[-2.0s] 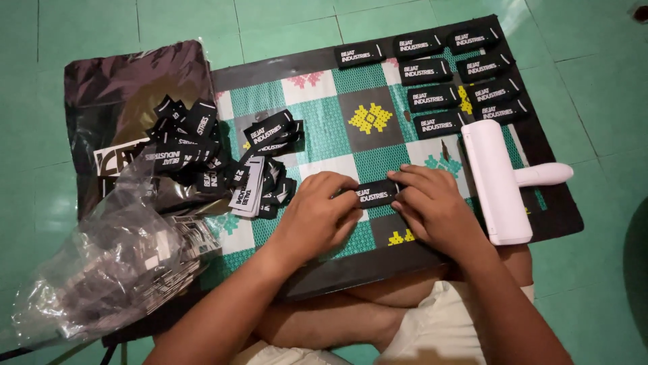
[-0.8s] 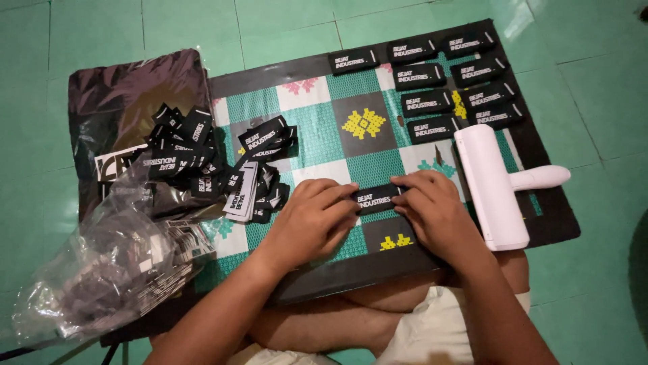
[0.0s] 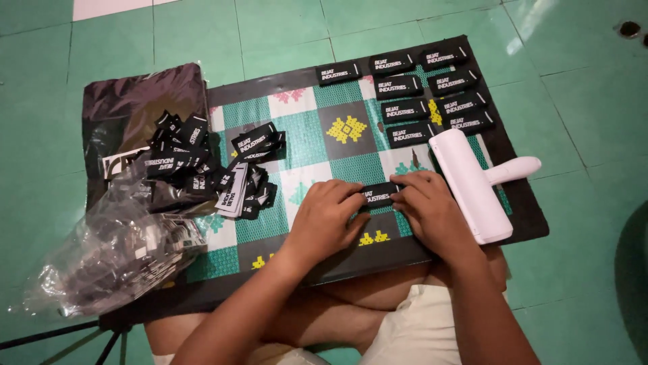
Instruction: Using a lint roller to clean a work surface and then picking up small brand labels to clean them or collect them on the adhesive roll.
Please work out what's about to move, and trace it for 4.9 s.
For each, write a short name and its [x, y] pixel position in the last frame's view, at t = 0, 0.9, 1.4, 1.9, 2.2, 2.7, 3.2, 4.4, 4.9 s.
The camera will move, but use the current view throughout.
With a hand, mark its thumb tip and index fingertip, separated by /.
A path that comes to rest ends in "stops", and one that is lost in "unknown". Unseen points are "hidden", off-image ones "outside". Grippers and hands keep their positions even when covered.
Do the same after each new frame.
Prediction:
white lint roller: [473, 185] [473, 185] [473, 185] [473, 185] [473, 185] [473, 185] [473, 185] [474, 187] [481, 164]
left hand: [366, 212]/[363, 203] [367, 205]/[365, 203] [374, 205]/[373, 203] [374, 207]/[373, 204] [372, 206]/[368, 207] [396, 238]/[389, 192] [417, 245]/[376, 186] [429, 144]/[477, 141] [446, 143]/[482, 131]
right hand: [392, 201]/[396, 201] [399, 200]/[400, 198] [400, 200]/[402, 199] [404, 194]/[401, 193] [401, 195]/[396, 188] [400, 196]/[397, 196] [401, 197]/[398, 194] [402, 200]/[404, 195] [401, 197]/[408, 191]

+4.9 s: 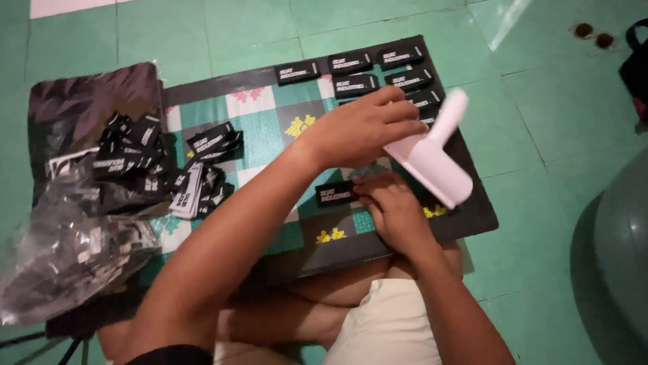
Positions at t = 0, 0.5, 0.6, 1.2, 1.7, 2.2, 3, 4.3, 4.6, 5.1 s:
white lint roller: [429, 162] [291, 171] [286, 181] [272, 195] [269, 190] [269, 190] [269, 190] [269, 190] [269, 190] [256, 201]
left hand: [394, 142]/[423, 130] [282, 212]/[279, 193] [284, 221]/[279, 205] [313, 251]/[287, 227] [342, 242]/[328, 208] [337, 212]/[334, 194] [327, 208]/[327, 191] [328, 207]/[327, 196] [330, 205]/[327, 193] [294, 275]/[250, 190]

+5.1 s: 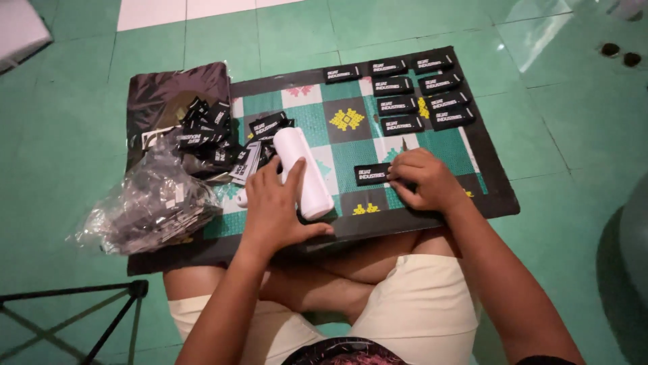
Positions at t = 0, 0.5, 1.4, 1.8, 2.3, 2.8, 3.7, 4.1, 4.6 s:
white lint roller: [301, 174] [310, 176] [368, 178] [366, 178] [362, 180] [354, 182] [334, 185] [341, 187] [358, 183]
black brand label: [373, 174] [373, 173] [389, 172] [387, 172] [386, 173] [381, 173] [373, 175] [372, 174] [381, 172]
left hand: [331, 236]/[301, 159] [340, 219]/[311, 159] [380, 238]/[381, 168] [372, 232]/[383, 172] [366, 232]/[376, 175] [360, 235]/[369, 175] [357, 235]/[348, 179] [365, 241]/[351, 177] [374, 236]/[372, 175]

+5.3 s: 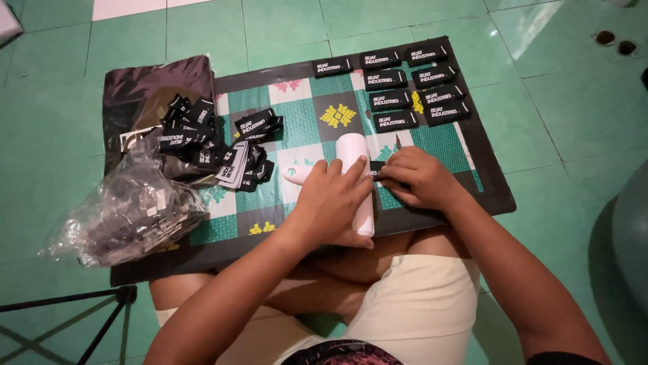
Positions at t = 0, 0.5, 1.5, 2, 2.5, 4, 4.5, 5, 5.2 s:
white lint roller: [353, 185] [353, 185] [353, 186] [352, 185] [345, 186] [356, 178] [348, 179] [343, 179] [341, 179]
left hand: [372, 244]/[369, 181] [370, 246]/[367, 181] [370, 245]/[367, 180] [359, 243]/[366, 181] [350, 243]/[360, 182] [365, 233]/[371, 172] [357, 234]/[363, 174] [352, 234]/[358, 175] [351, 236]/[356, 174]

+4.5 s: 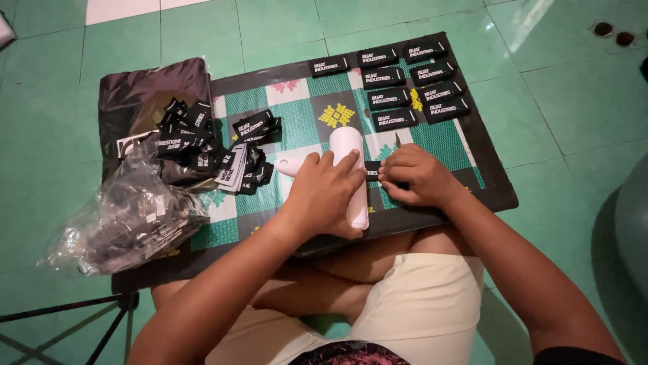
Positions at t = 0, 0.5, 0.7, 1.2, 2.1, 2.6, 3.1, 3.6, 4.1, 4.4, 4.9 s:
white lint roller: [347, 178] [342, 179] [340, 179] [312, 176] [349, 176] [344, 178] [341, 179] [308, 179] [310, 178] [351, 173] [358, 174]
left hand: [357, 234]/[362, 173] [353, 235]/[357, 174] [352, 236]/[355, 174] [326, 231]/[321, 167] [358, 231]/[365, 171] [356, 233]/[360, 171] [353, 236]/[355, 171] [324, 232]/[320, 171] [331, 234]/[319, 168] [367, 234]/[364, 165] [375, 227]/[374, 167]

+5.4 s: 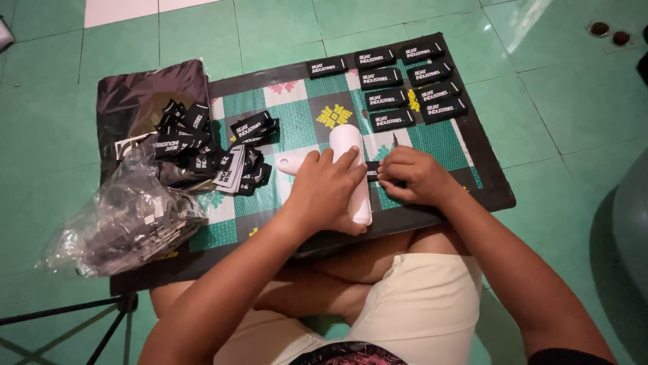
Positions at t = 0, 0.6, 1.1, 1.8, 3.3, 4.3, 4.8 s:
white lint roller: [348, 175] [342, 178] [321, 178] [359, 175] [342, 180] [317, 181] [358, 175]
left hand: [361, 230]/[364, 168] [356, 233]/[357, 169] [337, 232]/[334, 169] [375, 232]/[375, 166] [354, 234]/[356, 172] [335, 235]/[329, 170] [374, 229]/[373, 166]

